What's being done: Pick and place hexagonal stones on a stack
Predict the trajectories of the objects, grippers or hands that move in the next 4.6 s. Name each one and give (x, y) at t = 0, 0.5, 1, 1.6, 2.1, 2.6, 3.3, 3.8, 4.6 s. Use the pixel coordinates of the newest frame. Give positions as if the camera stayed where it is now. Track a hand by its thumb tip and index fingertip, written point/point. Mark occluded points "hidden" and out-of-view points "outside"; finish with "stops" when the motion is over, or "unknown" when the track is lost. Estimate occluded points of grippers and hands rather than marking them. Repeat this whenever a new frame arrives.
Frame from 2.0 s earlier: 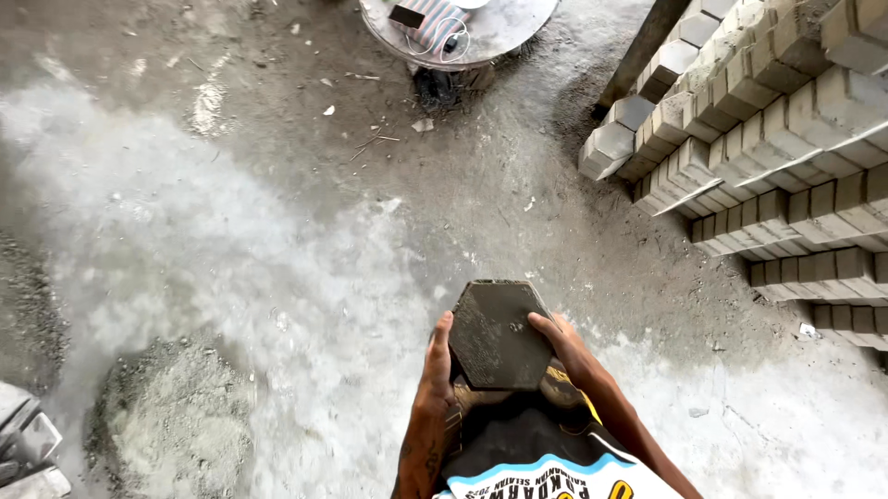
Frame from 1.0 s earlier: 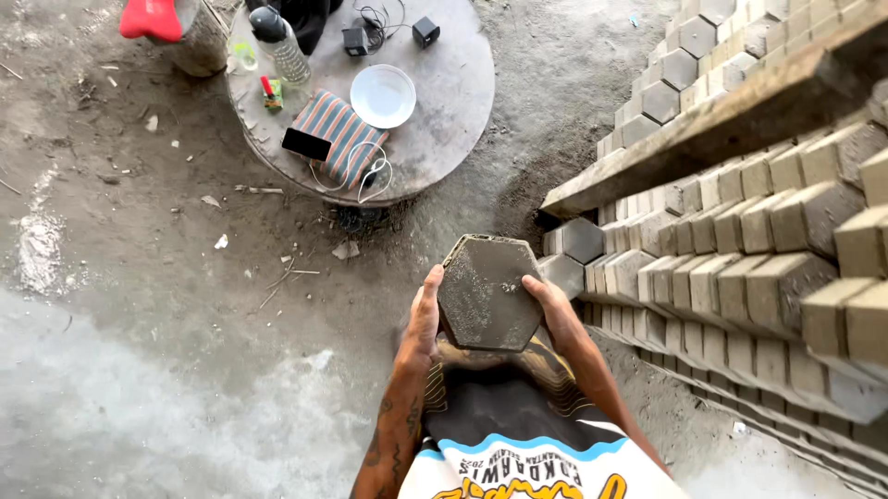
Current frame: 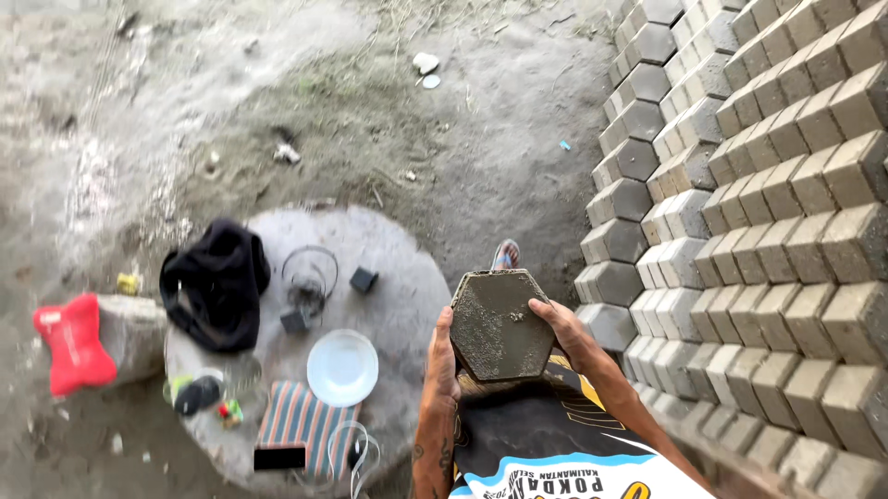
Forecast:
dark gray hexagonal paving stone: (499, 326) (531, 87) outside outside outside outside outside outside outside
left hand: (446, 312)/(455, 311) (487, 65)/(495, 85) outside outside outside outside outside outside outside
right hand: (530, 300)/(523, 305) (554, 39)/(554, 67) outside outside outside outside outside outside outside

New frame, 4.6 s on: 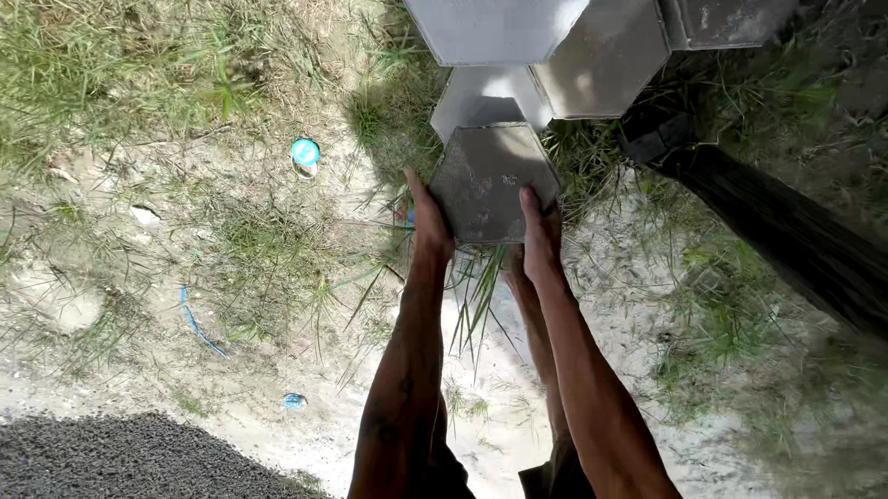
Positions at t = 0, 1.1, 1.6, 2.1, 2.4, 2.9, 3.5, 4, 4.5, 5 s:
dark gray hexagonal paving stone: (493, 183) (485, 137) (488, 128) (486, 108) (486, 108) (486, 108) hidden hidden hidden hidden
left hand: (408, 143)/(433, 169) (434, 100)/(436, 102) (412, 125)/(429, 143) (448, 483)/(445, 410) outside outside outside unknown
right hand: (516, 190)/(523, 194) (516, 121)/(520, 134) (508, 148)/(527, 165) outside/(480, 463) outside outside unknown

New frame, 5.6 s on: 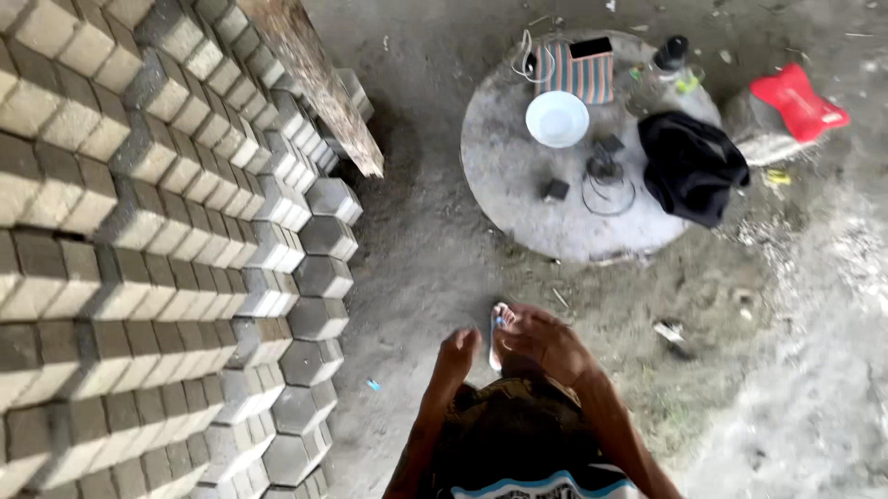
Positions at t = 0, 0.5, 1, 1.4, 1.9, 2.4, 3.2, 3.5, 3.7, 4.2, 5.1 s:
left hand: (477, 334)/(477, 336) (425, 116)/(430, 136) outside outside outside outside outside outside outside outside outside
right hand: (524, 321)/(508, 309) (468, 59)/(454, 75) outside outside outside outside outside outside outside outside outside

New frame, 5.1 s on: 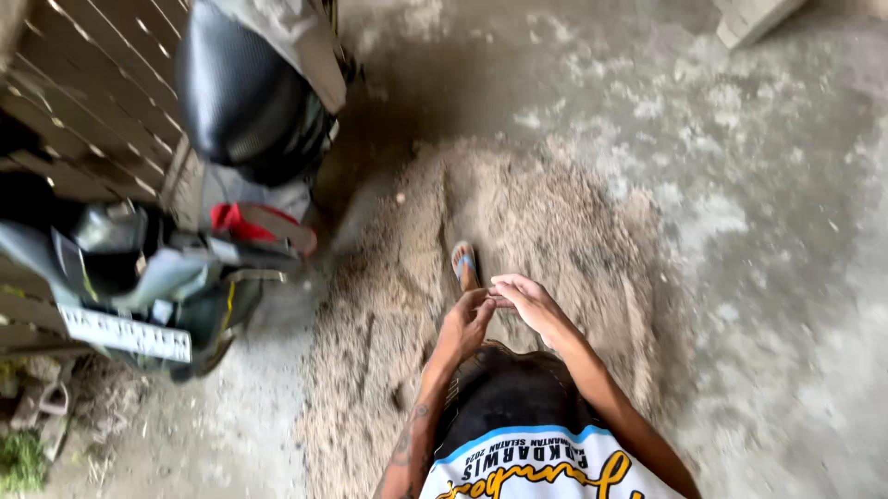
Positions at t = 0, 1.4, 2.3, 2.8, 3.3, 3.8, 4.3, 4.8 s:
left hand: (493, 298)/(488, 290) outside outside outside outside outside outside outside
right hand: (498, 283)/(491, 281) outside outside outside outside outside outside outside

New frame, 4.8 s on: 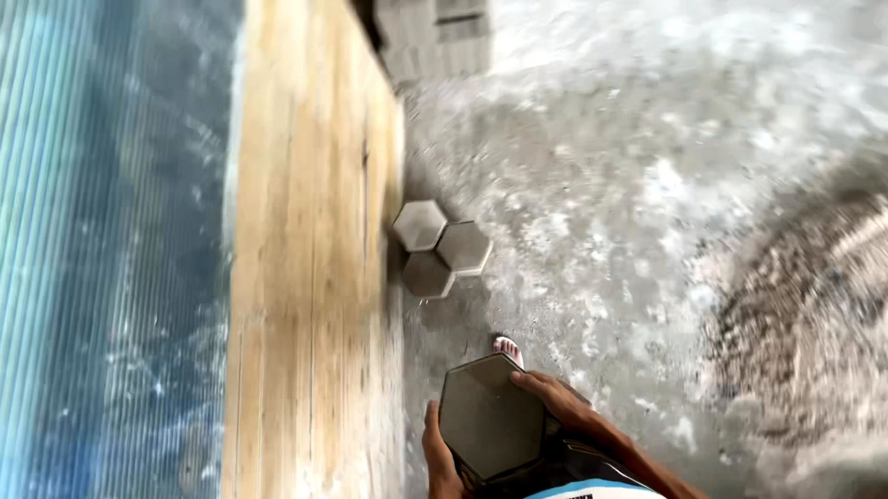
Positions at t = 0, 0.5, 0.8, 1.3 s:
light gray hexagonal paving stone: (491, 416) outside outside outside
left hand: (431, 401)/(453, 401) (550, 461)/(567, 471) outside outside
right hand: (515, 373)/(504, 386) outside outside outside

